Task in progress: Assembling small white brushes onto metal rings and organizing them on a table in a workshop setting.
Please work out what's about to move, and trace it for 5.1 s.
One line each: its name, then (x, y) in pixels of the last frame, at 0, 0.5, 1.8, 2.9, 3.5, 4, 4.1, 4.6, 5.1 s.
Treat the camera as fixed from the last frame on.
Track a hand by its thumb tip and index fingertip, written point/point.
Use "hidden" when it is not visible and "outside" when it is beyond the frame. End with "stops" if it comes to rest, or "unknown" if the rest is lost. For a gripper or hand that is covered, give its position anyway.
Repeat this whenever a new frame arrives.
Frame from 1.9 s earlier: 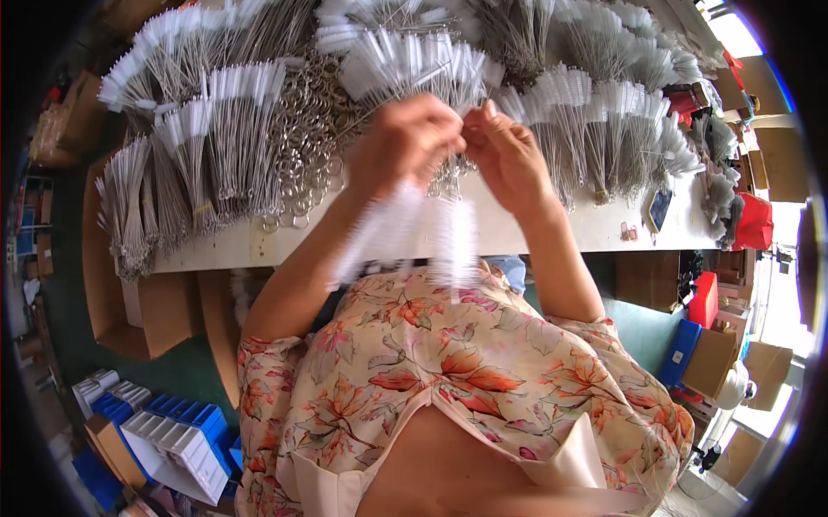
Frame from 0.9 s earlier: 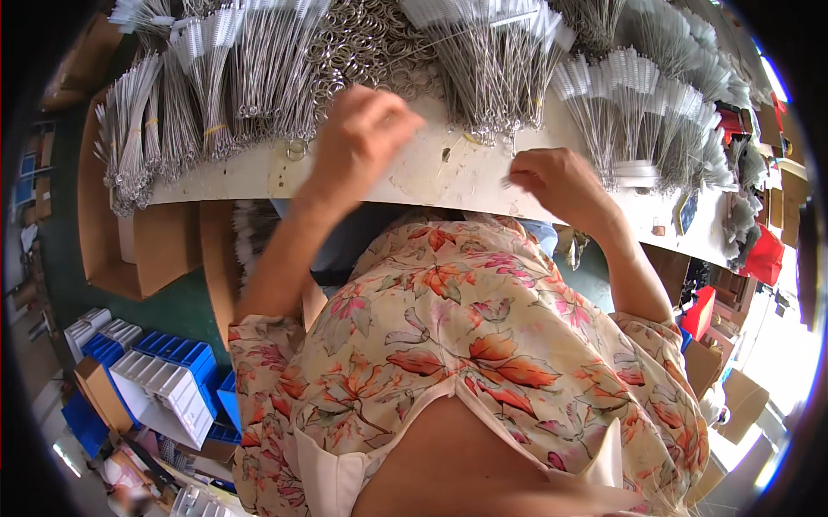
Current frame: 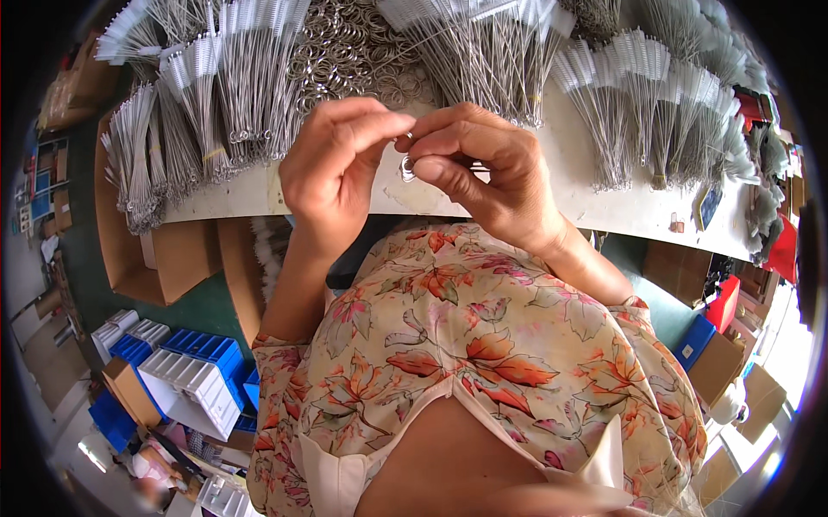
metal ring: (404, 140) (387, 146) (375, 183) stops
left hand: (381, 123)/(392, 110) (381, 154)/(385, 118) (258, 60)/(249, 66) (161, 133)/(164, 140) (121, 112)/(124, 98) (164, 114)/(181, 104) (171, 113)/(188, 103) (228, 69)/(256, 56) (529, 48)/(530, 32)
right hand: (418, 177)/(416, 161) (416, 175)/(416, 165) (432, 62)/(423, 48) (620, 100)/(621, 95) (730, 103)/(719, 92) (715, 155)/(710, 156) (715, 156)/(708, 160) unknown

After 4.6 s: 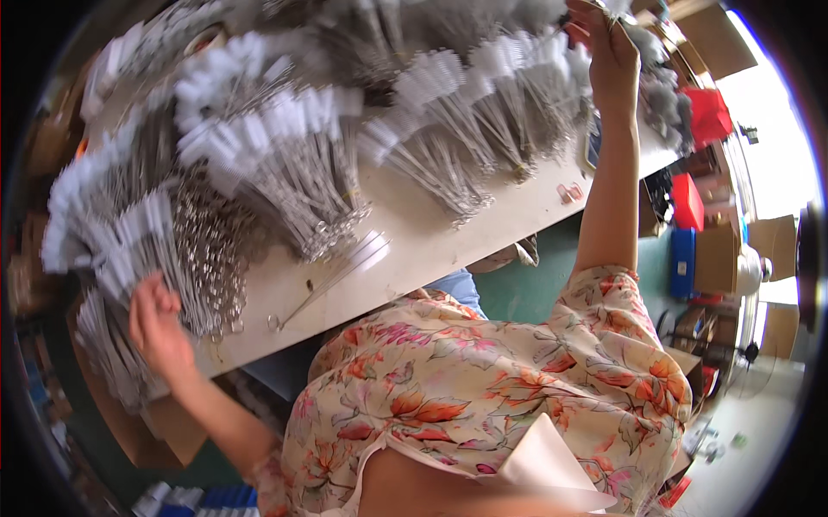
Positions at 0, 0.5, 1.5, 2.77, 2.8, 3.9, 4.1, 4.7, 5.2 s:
bunch of white wire brushes: (339, 275) (339, 275) (339, 275) (320, 292) (317, 292) (252, 322) (239, 328) (248, 311) (233, 323)
metal ring: (274, 323) (274, 323) (274, 323) (246, 326) (245, 325) (203, 313) (185, 309) (202, 308) (174, 322)
bunch of thin white wire brushes: hidden (254, 153) (268, 286) (312, 302) (310, 303) (250, 305) (235, 303) (246, 298) (230, 329)
left hand: (139, 290)/(151, 273) (276, 195)/(273, 179) (260, 324)/(239, 277) (243, 322)/(244, 307) (244, 323)/(244, 307) (207, 300)/(200, 282) (175, 298)/(185, 285) (191, 299)/(206, 284) (160, 310)/(173, 289)
right hand: (597, 16)/(574, 8) (228, 198)/(206, 193) (262, 289)/(264, 297) (284, 321)/(280, 315) (285, 321)/(280, 314) (227, 294)/(231, 290) (221, 304)/(222, 295) (226, 292)/(223, 289) (213, 315)/(210, 302)

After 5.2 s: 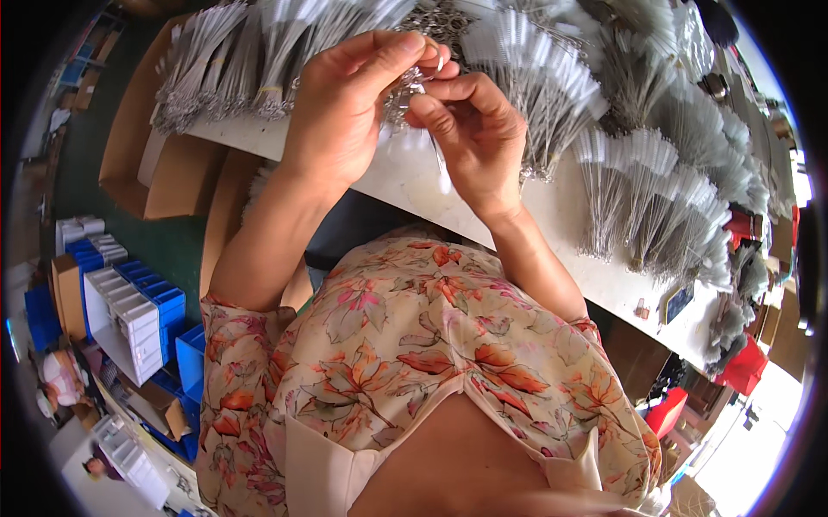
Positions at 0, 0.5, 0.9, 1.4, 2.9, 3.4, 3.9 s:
bunch of white wire brushes: (417, 132) (225, 228) hidden hidden hidden hidden hidden
metal ring: (427, 62) (260, 173) hidden hidden hidden hidden hidden
bunch of thin white wire brushes: (427, 132) (223, 235) hidden hidden hidden hidden hidden
bunch of white wire brushes: hidden hidden hidden hidden hidden (641, 57) (622, 58)
left hand: (408, 41)/(434, 46) (255, 162)/(259, 170) (317, 167)/(317, 163) (230, 201)/(227, 201) outside outside outside
right hand: (415, 106)/(425, 95) (397, 182)/(399, 179) (401, 182)/(403, 180) (388, 188)/(390, 183) outside (634, 64)/(639, 65) (618, 72)/(625, 74)

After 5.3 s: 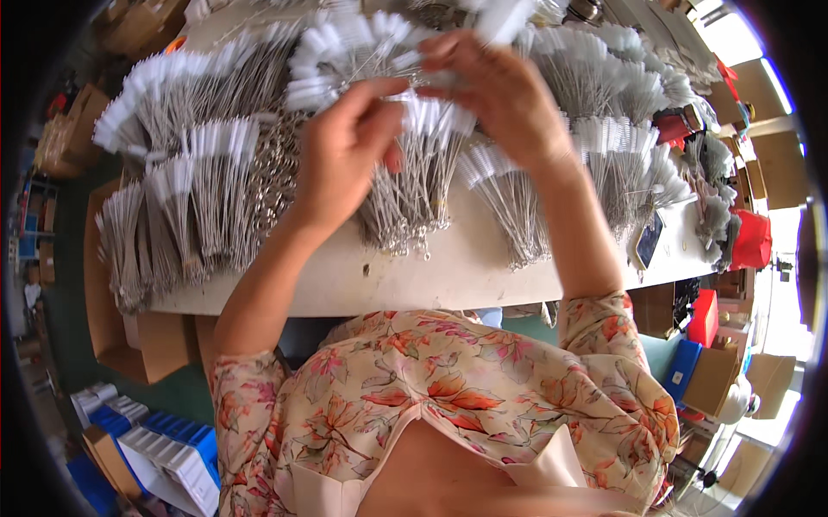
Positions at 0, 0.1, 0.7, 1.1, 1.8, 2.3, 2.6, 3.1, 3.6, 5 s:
bunch of white wire brushes: (485, 45) (423, 87) (440, 221) (445, 283) (430, 267) (390, 244) (424, 257) (433, 268) (423, 274) (370, 271)
metal ring: hidden hidden hidden hidden hidden (336, 237) (337, 260) (336, 280) (338, 289) (317, 287)
left hand: (396, 115)/(407, 90) (411, 133)/(420, 105) (412, 277)/(413, 260) (402, 305)/(399, 289) (295, 203)/(292, 198) (327, 221)/(327, 211) (325, 252)/(338, 238) (323, 280)/(334, 255) (328, 294)/(332, 270) (316, 296)/(302, 270)
right hand: (466, 50)/(438, 46) (395, 127)/(378, 110) (469, 227)/(479, 235) (417, 295)/(415, 294) (376, 275)/(372, 268) (342, 246)/(340, 246) (354, 275)/(345, 273) (363, 298)/(355, 292) (356, 313)/(354, 305) (329, 287)/(326, 282)

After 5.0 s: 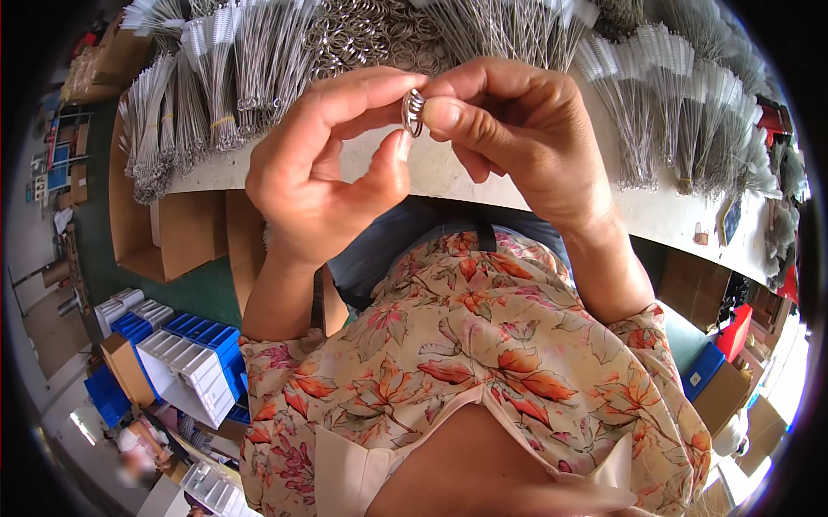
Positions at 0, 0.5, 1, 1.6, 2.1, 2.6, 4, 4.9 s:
bunch of white wire brushes: (472, 132) (477, 152) (486, 151) (511, 161) (511, 160) (512, 151) stops
metal ring: (410, 112) (415, 125) (422, 121) (432, 122) (411, 162) hidden (395, 166) (395, 166)
thin white wire brush: hidden hidden hidden hidden hidden outside (317, 88) (280, 74)
left hand: (402, 131)/(392, 78) (404, 145)/(362, 48) (385, 127)/(332, 45) (413, 129)/(382, 41) (272, 24)/(266, 19) outside (328, 95)/(361, 95) (284, 89)/(312, 82)
right hand: (435, 110)/(423, 112) (444, 137)/(431, 140) (453, 128)/(448, 115) (456, 128)/(455, 136) (442, 174)/(431, 167) (546, 11)/(553, 13) (624, 87)/(631, 90) (746, 159)/(741, 165)

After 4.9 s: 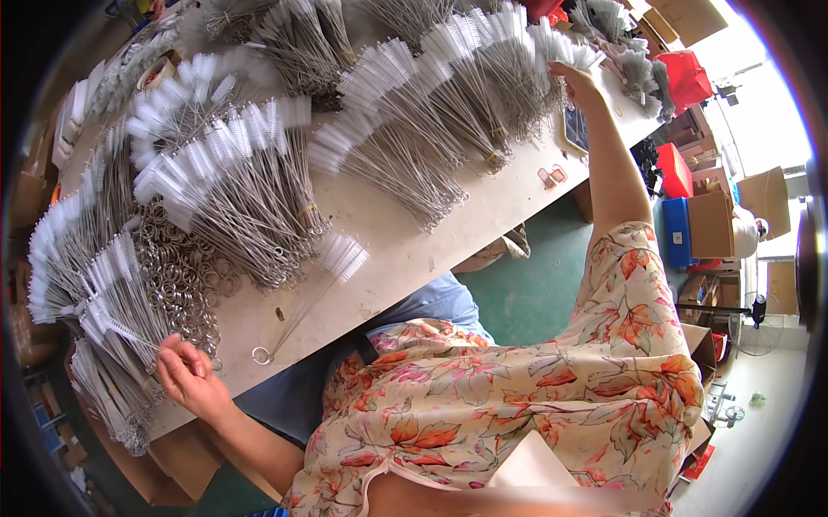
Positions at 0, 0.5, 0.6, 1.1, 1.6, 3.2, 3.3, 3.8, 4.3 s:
bunch of white wire brushes: (318, 292) (318, 292) (318, 292) (318, 292) (318, 292) (296, 390) (291, 391) (223, 384) (241, 380)
metal ring: (261, 355) (261, 355) (261, 355) hidden hidden (247, 373) (240, 369) (189, 380) (189, 366)
bunch of thin white wire brushes: hidden (573, 29) (584, 1) (222, 268) (283, 262) (301, 353) (295, 351) (237, 365) (254, 343)
thin white wire brush: (153, 345) (175, 345) (158, 336) hidden hidden hidden hidden hidden hidden
left hand: (162, 354)/(173, 336) (180, 352)/(191, 337) (179, 344)/(189, 325) (254, 241)/(231, 228) (291, 347)/(181, 333) (240, 378)/(235, 363) (234, 373)/(225, 354) (188, 384)/(147, 360) (179, 373)/(145, 340)
right hand: (551, 64)/(552, 72) (559, 27)/(568, 32) (574, 6)/(570, 8) (278, 230)/(243, 210) (289, 262)/(287, 273) (285, 362)/(281, 358) (276, 358)/(275, 355) (194, 355)/(195, 356) (199, 346)/(199, 337)

